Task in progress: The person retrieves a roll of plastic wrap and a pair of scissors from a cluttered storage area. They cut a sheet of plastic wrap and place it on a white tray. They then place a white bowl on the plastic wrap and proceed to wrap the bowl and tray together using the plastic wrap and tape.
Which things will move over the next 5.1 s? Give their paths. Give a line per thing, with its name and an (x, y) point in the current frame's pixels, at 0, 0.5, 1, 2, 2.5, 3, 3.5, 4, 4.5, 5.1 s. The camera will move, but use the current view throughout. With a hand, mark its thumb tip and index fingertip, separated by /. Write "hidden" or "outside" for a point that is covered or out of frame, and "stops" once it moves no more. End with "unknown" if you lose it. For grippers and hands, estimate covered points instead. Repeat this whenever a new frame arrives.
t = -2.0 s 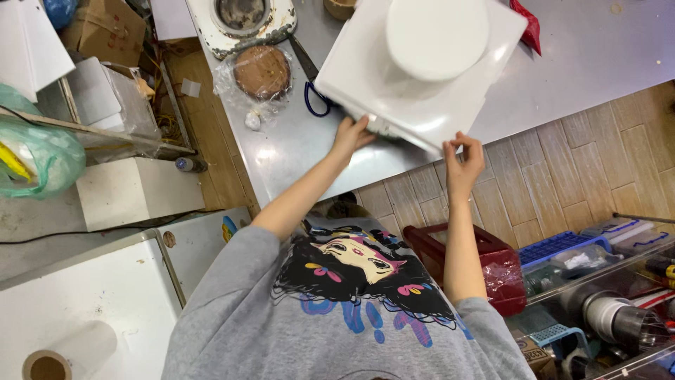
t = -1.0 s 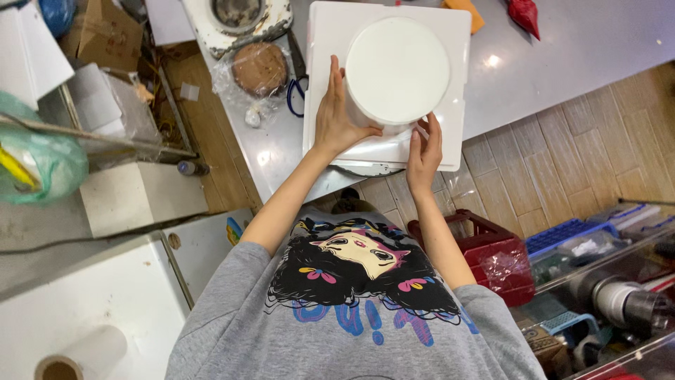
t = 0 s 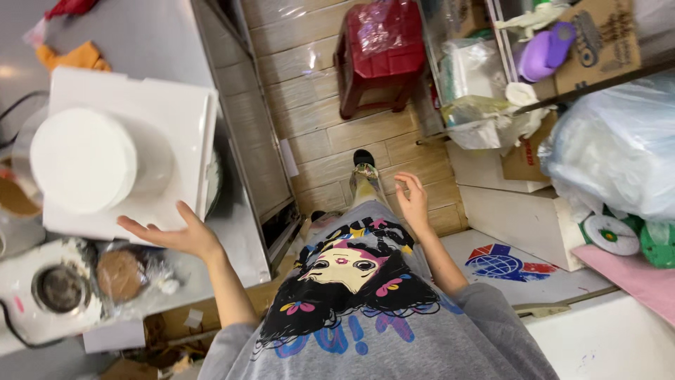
blue tape dispenser: hidden hidden outside outside (349, 16) (288, 169) (221, 272) (215, 265) (220, 260) (220, 260)
left hand: (180, 199)/(122, 218) (327, 40)/(289, 7) outside outside (346, 48)/(329, 39) (307, 183)/(288, 195) (250, 262)/(242, 279) (263, 248)/(240, 269) (281, 253)/(261, 266) (288, 254)/(271, 262)
right hand: (397, 183)/(396, 176) outside unknown

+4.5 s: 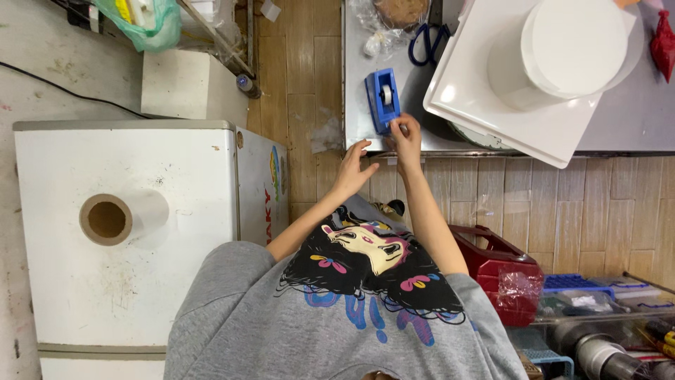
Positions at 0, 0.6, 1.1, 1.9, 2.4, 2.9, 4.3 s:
blue tape dispenser: (384, 99) (384, 99) (384, 101) (601, 158) (633, 111) stops
left hand: (377, 167)/(368, 142) (371, 171)/(366, 151) (389, 148)/(387, 132) (516, 107)/(505, 19) (527, 106)/(501, 41) (538, 101)/(495, 42) (533, 105)/(497, 39)
right hand: (393, 122)/(393, 125) (411, 130)/(417, 128) (381, 130)/(416, 96) (583, 169)/(639, 173) (644, 131)/(640, 136) (537, 100)/(532, 105) (571, 97)/(566, 97)

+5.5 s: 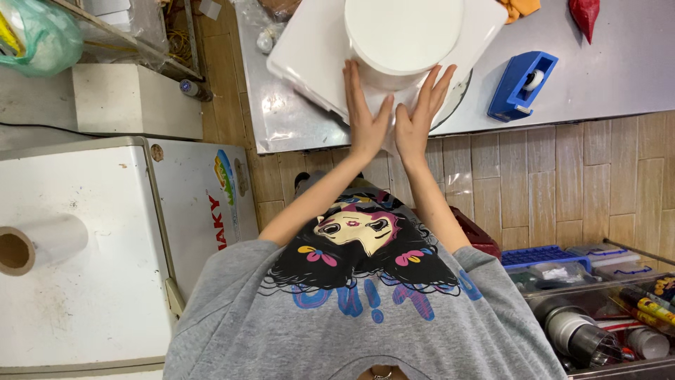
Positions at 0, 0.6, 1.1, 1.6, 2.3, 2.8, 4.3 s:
white square tray: (388, 47) (375, 74) (389, 84) stops
white round bowl-like cake: (403, 25) (390, 50) (399, 65) stops
left hand: (393, 97)/(351, 64) (346, 119)/(312, 74) (410, 130)/(328, 73) (383, 120)/(302, 65) (335, 96)/(332, 41) (324, 59)/(341, 20) outside
right hand: (402, 107)/(438, 63) (410, 112)/(435, 85) (435, 109)/(447, 85) (430, 116)/(450, 88) (437, 115)/(455, 86) (438, 115)/(458, 85) (449, 113)/(467, 83)

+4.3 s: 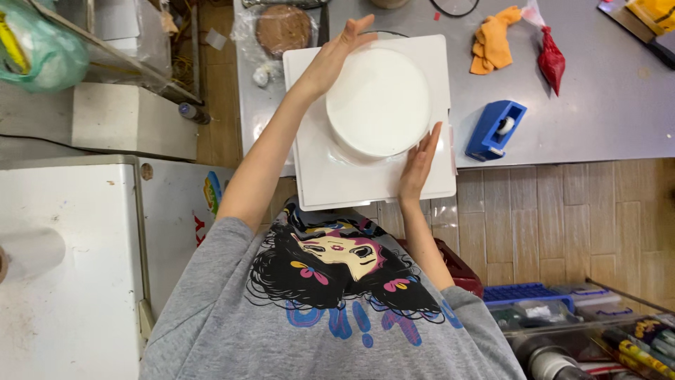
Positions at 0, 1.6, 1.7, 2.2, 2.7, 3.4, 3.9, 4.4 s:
left hand: (349, 29)/(366, 18) (411, 40)/(407, 6) (364, 58)/(351, 9) (315, 90)/(322, 65) (295, 92)/(300, 59) (322, 92)/(280, 59) (325, 142)/(305, 110) (334, 108)/(289, 83)
right hand: (424, 151)/(441, 124) (423, 142)/(437, 123) (428, 136)/(442, 116) (438, 112)/(438, 83) (433, 133)/(448, 111) (421, 135)/(438, 112) (407, 158)/(431, 125) (414, 123)/(458, 105)

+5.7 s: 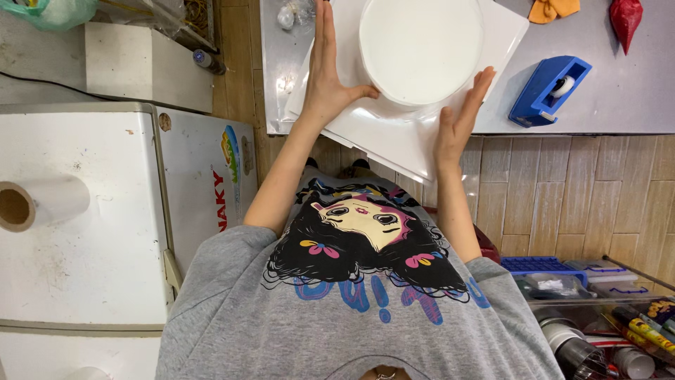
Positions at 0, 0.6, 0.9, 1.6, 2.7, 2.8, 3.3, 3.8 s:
left hand: (377, 96)/(324, 10) (389, 111)/(346, 26) (392, 114)/(366, 30) (395, 119)/(394, 93) (384, 86)/(352, 18) (367, 66)/(347, 14) (337, 35)/(346, 17) (333, 117)/(320, 89)
right hand: (447, 107)/(491, 72) (481, 95)/(524, 62) (484, 96)/(523, 63) (486, 97)/(522, 65) (485, 96)/(518, 65) (487, 95)/(519, 65) (491, 96)/(520, 65) (457, 129)/(499, 96)

